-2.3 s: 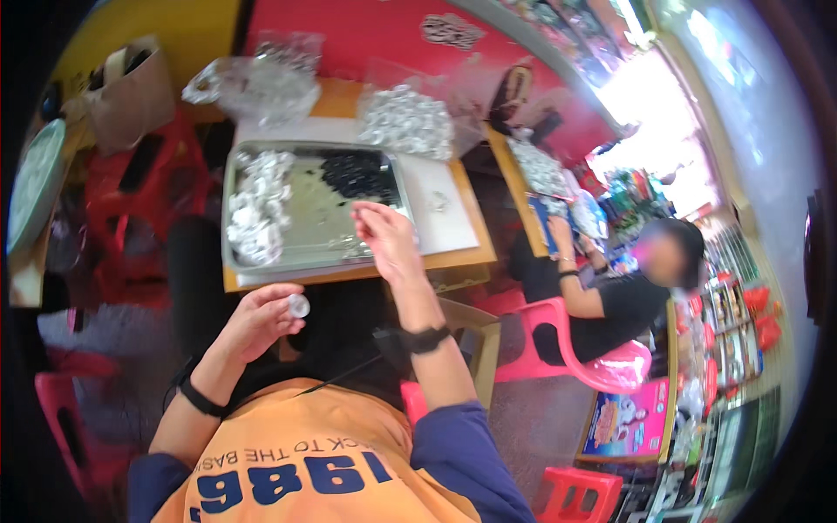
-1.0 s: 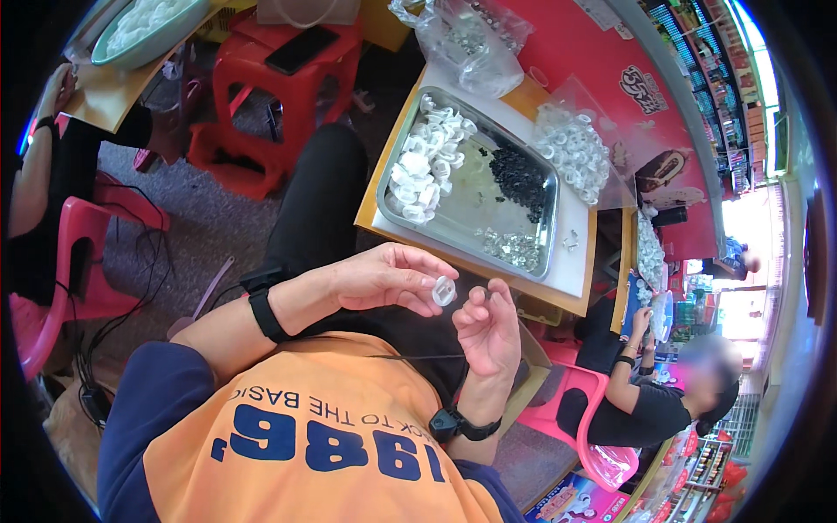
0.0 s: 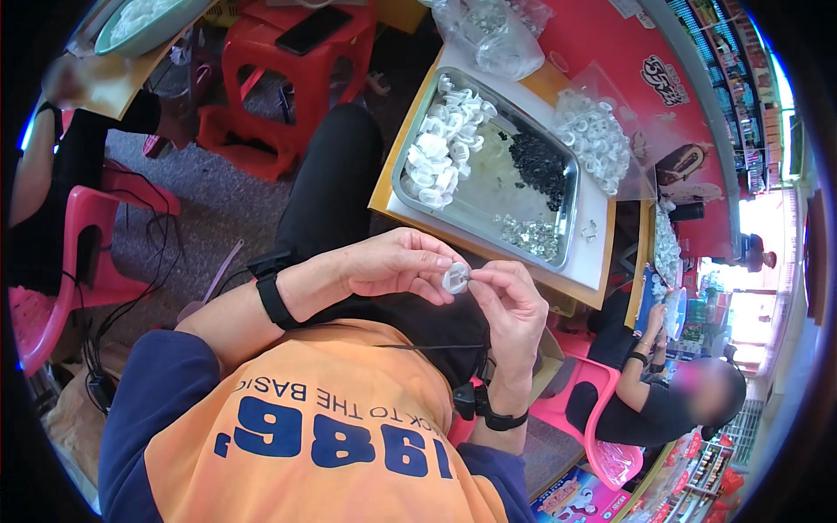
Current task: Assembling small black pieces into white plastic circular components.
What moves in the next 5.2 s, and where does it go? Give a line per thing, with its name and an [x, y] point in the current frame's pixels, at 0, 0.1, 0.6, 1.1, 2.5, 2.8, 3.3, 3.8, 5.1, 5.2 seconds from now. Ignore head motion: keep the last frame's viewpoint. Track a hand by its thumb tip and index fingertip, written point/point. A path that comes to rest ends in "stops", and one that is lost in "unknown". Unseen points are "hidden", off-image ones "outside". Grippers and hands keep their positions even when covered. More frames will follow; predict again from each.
white plastic circular component: [455, 278] [455, 279] [449, 285] [445, 288] [457, 263] [457, 263] [463, 262] [651, 143] hidden hidden
left hand: [443, 258]/[463, 266] [444, 256]/[463, 267] [445, 262]/[460, 276] [445, 264]/[452, 281] [443, 270]/[442, 260] [442, 269]/[442, 259] [445, 272]/[449, 264] [449, 268]/[457, 246] [446, 238]/[457, 226] [445, 238]/[458, 227]
right hand: [471, 283]/[474, 270] [467, 283]/[469, 272] [461, 284]/[465, 273] [460, 284]/[464, 276] [454, 273]/[461, 269] [454, 272]/[463, 271] [462, 273]/[470, 274] [657, 154]/[657, 149] [463, 245]/[460, 237] [462, 245]/[457, 239]

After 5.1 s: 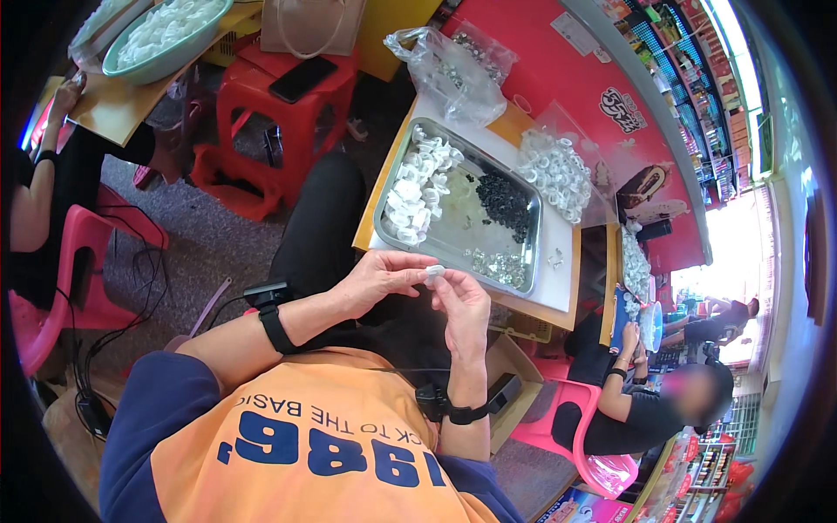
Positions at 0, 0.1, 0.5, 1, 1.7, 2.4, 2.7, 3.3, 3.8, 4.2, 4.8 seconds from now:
white plastic circular component: [434, 272] [434, 271] [426, 284] [431, 285] [428, 281] [426, 282] [426, 292] [418, 302] [429, 284] stops
small metal clip: hidden hidden hidden hidden [451, 277] [440, 285] [436, 288] [436, 289] [435, 290] hidden hidden
left hand: [421, 270]/[431, 259] [421, 270]/[431, 260] [419, 272]/[430, 272] [422, 272]/[434, 276] [417, 265]/[431, 270] [417, 280]/[431, 269] [421, 276]/[430, 280] [418, 280]/[421, 287] [418, 272]/[435, 271] [419, 273]/[434, 269] [419, 276]/[432, 277]
right hand: [437, 276]/[434, 270] [436, 276]/[432, 271] [480, 235]/[481, 227] [482, 239]/[479, 237] [467, 277]/[462, 267] [452, 291]/[448, 282] [441, 292]/[441, 284] [430, 298]/[430, 291] [440, 295]/[443, 287] stops

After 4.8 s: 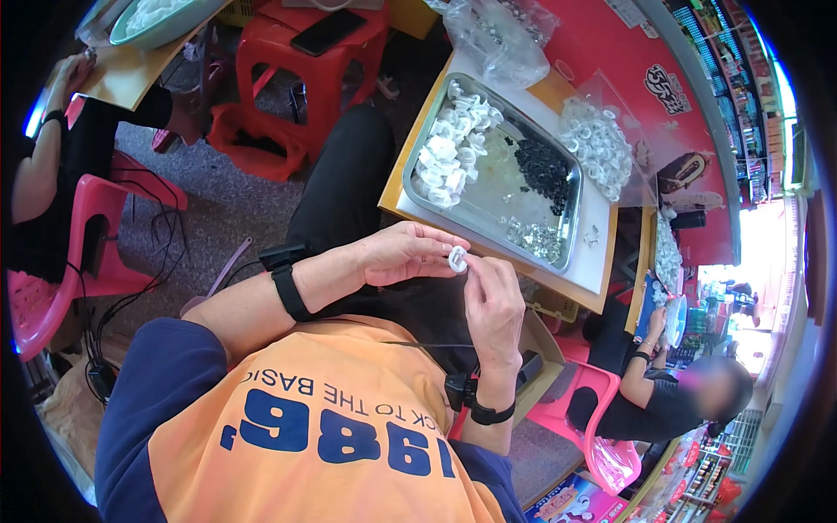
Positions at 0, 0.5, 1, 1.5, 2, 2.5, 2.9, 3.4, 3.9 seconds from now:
small black piece: hidden hidden hidden hidden hidden [482, 259] [473, 258] [469, 257] [465, 263]
right hand: [469, 271]/[469, 257] [522, 219]/[519, 212] [522, 189]/[525, 186] [526, 220]/[522, 218] [516, 253]/[509, 240] [490, 267]/[497, 244] [475, 263]/[483, 243] [472, 262]/[478, 250] [471, 265]/[476, 257]

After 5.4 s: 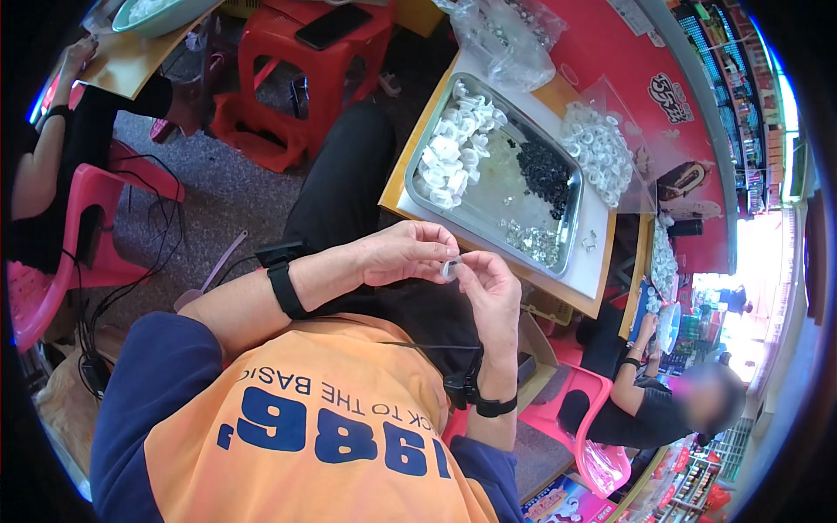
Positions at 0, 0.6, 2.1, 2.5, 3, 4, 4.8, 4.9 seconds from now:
white plastic circular component: [449, 269] [454, 259] [468, 258] hidden hidden hidden hidden hidden
left hand: [451, 246]/[455, 252] [447, 257]/[449, 252] [450, 266]/[452, 259] [438, 249]/[439, 235] [432, 230]/[432, 228] [480, 217]/[477, 207] [476, 215]/[483, 210] [474, 213]/[482, 210]
right hand: [458, 265]/[460, 257] [455, 259]/[460, 257] [469, 265]/[479, 272] [562, 217]/[560, 218] [504, 178]/[508, 166] [478, 231]/[477, 219] [505, 202]/[508, 199] [496, 208]/[499, 204]

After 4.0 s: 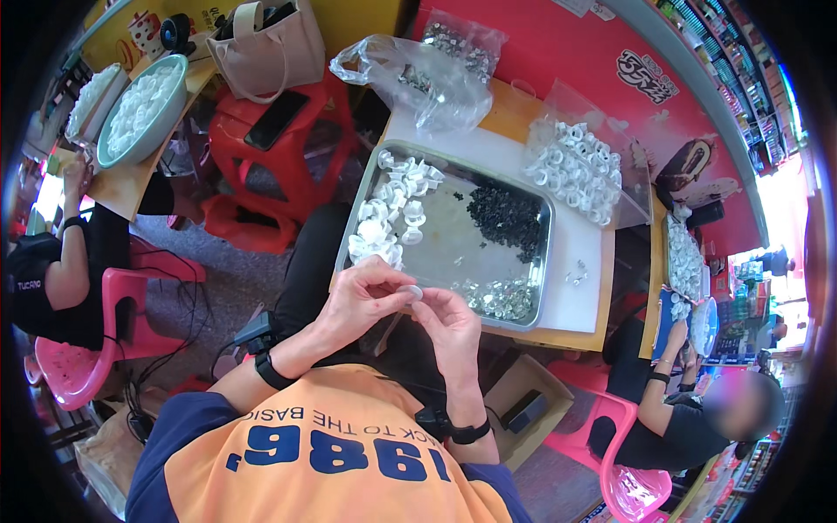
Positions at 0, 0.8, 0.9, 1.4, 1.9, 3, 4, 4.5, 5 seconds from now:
small metal clip: hidden hidden hidden [447, 282] [438, 280] [421, 297] hidden hidden hidden
left hand: [409, 292]/[410, 279] [402, 292]/[416, 281] [399, 291]/[415, 281] [413, 279]/[432, 273] [406, 278]/[425, 272] [405, 288]/[410, 292] [403, 295]/[423, 285] [401, 296]/[418, 290] unknown
right hand: [417, 301]/[418, 288] [461, 257]/[464, 252] [456, 263]/[461, 257] [453, 283]/[450, 272] [444, 287]/[443, 279] [426, 304]/[430, 296] [425, 312]/[430, 306] [419, 318]/[420, 310] [417, 321]/[421, 314]

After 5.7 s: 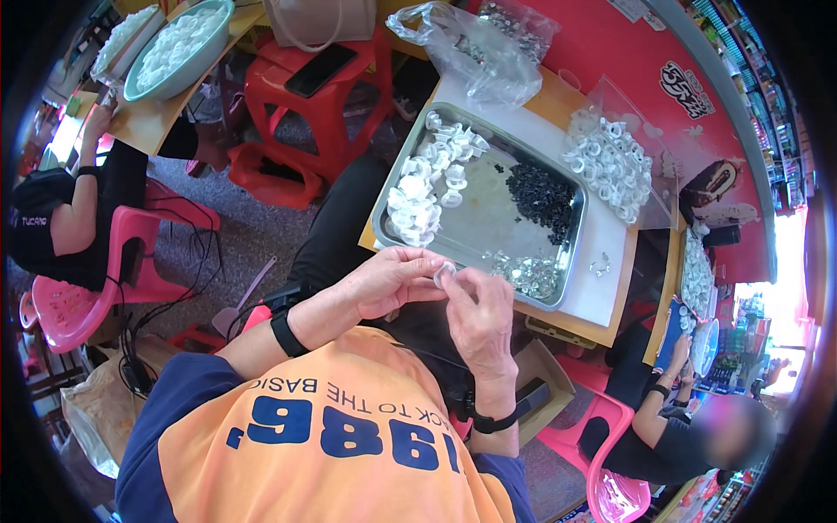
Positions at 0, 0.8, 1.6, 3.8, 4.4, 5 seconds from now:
white plastic circular component: [445, 273] [441, 271] [453, 270] [466, 289] stops
small black piece: hidden hidden [525, 256] [482, 280] [479, 285] [476, 289]
left hand: [431, 255]/[447, 263] [430, 252]/[445, 258] [441, 252]/[458, 252] [467, 274]/[471, 278] [467, 278]/[469, 281] [456, 271]/[476, 270]
right hand: [452, 297]/[445, 271] [527, 239]/[526, 229] [532, 255]/[525, 253] [482, 285]/[486, 273] [472, 290]/[482, 277] [481, 292]/[488, 284]

